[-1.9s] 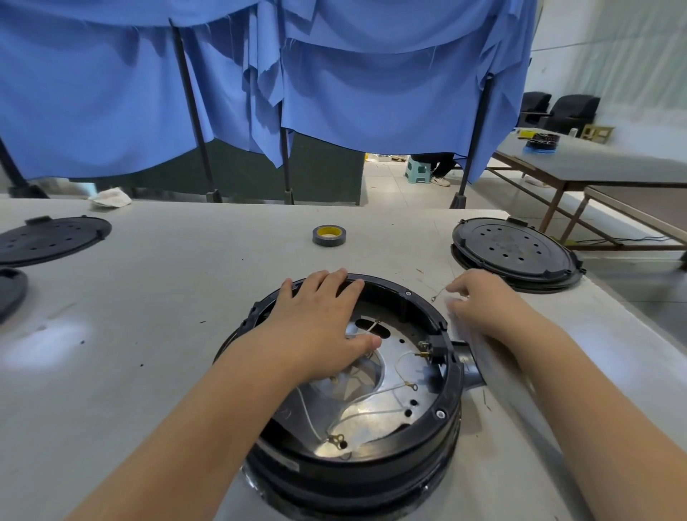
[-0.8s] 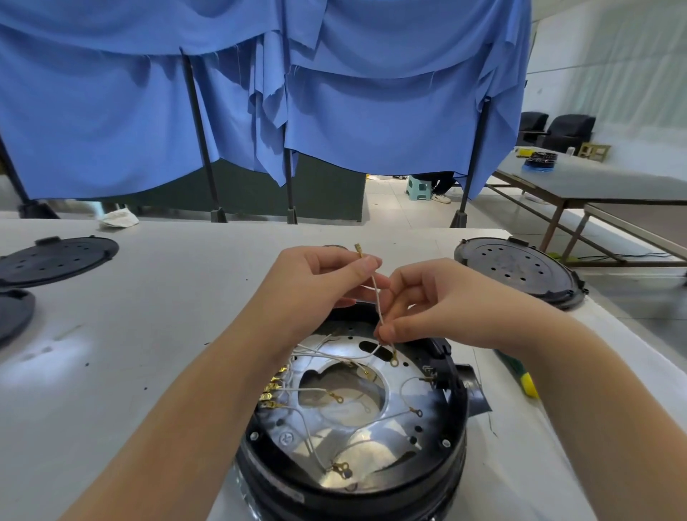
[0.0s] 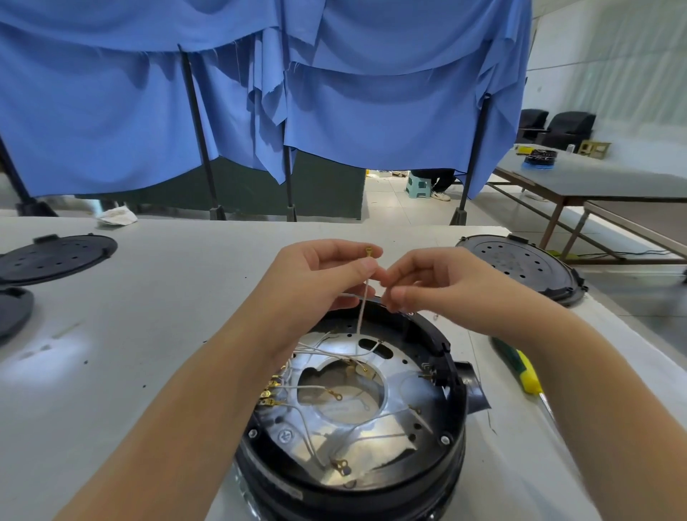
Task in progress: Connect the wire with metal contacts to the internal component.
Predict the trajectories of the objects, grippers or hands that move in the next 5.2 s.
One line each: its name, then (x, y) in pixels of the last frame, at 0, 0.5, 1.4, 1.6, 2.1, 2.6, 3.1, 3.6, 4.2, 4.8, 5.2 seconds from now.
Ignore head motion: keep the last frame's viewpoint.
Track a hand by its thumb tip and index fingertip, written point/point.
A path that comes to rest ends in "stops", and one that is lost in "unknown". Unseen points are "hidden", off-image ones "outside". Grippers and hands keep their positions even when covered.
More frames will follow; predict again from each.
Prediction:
short white wire with brass terminals: (363, 305) (374, 327) (393, 364) (394, 365) (396, 369) hidden hidden hidden hidden hidden (392, 368)
left hand: (371, 263)/(383, 255) (404, 316)/(423, 322) (412, 358)/(426, 363) (413, 357)/(427, 364) (412, 359)/(422, 368) (418, 357)/(427, 363) (419, 353)/(424, 361) (417, 349)/(423, 357) (420, 350)/(424, 359) (441, 365)/(426, 309) (426, 380)/(403, 303)
right hand: (386, 297)/(380, 287) (388, 305)/(371, 296) (387, 302)/(370, 295) (387, 302)/(370, 294) (387, 301)/(370, 295) (387, 300)/(371, 295) (388, 301)/(369, 294) (390, 301)/(371, 294) (388, 301)/(371, 295) (443, 305)/(428, 296) (447, 321)/(431, 316)

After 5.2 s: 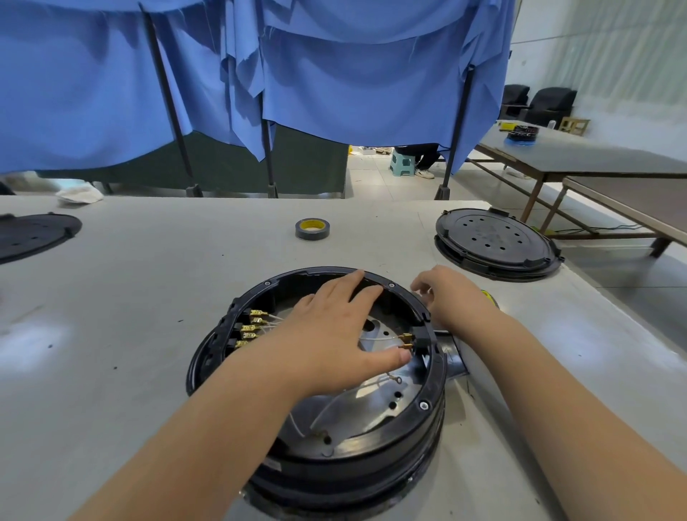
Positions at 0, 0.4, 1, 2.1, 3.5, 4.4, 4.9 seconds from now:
short white wire with brass terminals: (423, 297) (416, 287) (393, 254) (377, 277) (366, 303) (386, 344) (391, 347)
left hand: (406, 350)/(384, 276) (405, 350)/(383, 292) (382, 267)/(382, 279) (370, 247)/(376, 256) (380, 261)/(390, 275) (390, 323)/(399, 329) (392, 323)/(400, 330)
right hand: (428, 293)/(413, 289) (433, 295)/(414, 285) (411, 267)/(393, 246) (382, 300)/(376, 286) (386, 257)/(382, 262) (408, 318)/(413, 310) (410, 318)/(408, 308)

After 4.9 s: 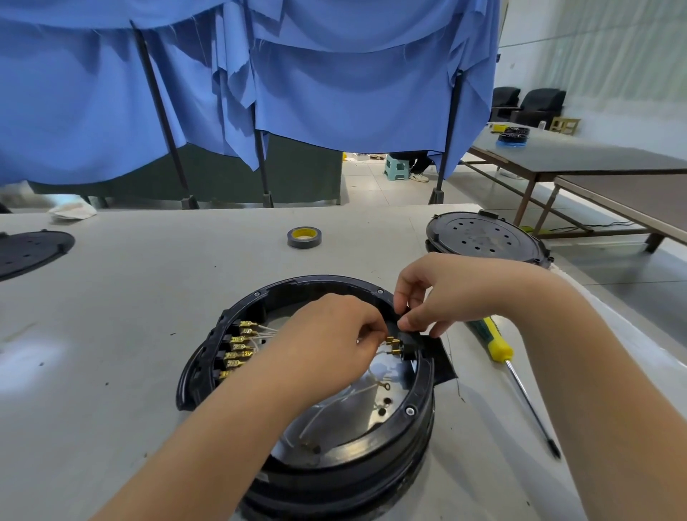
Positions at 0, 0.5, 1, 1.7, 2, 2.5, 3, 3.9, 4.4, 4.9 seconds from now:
left hand: (381, 329)/(389, 336) (380, 331)/(389, 335) (384, 325)/(388, 334) (384, 327)/(386, 334) (387, 324)/(388, 331) (380, 323)/(393, 334) (368, 313)/(393, 324) (374, 325)/(396, 338) (372, 327)/(394, 339) (380, 330)/(395, 340)

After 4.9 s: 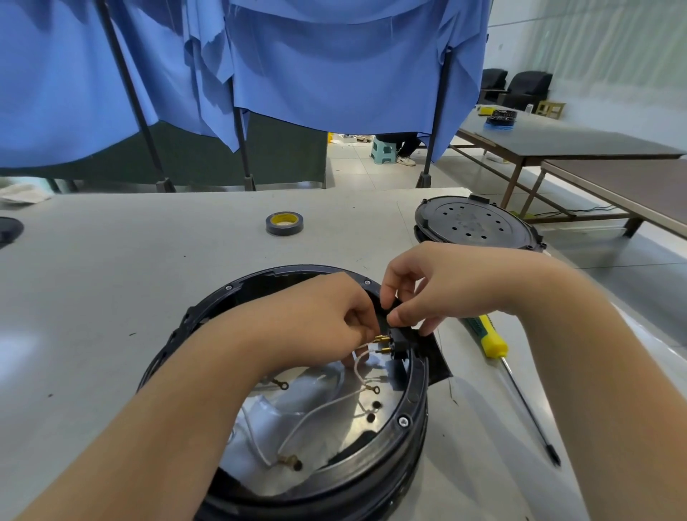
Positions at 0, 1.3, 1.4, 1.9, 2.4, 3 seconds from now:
left hand: (366, 328)/(382, 339) (373, 328)/(377, 344) (372, 327)/(376, 343) (373, 326)/(379, 343) (378, 326)/(382, 343) (330, 255)/(336, 261)
right hand: (385, 318)/(382, 309) (388, 320)/(404, 323) (387, 318)/(404, 323) (389, 319)/(403, 322) (386, 317)/(405, 322) (384, 287)/(395, 296)

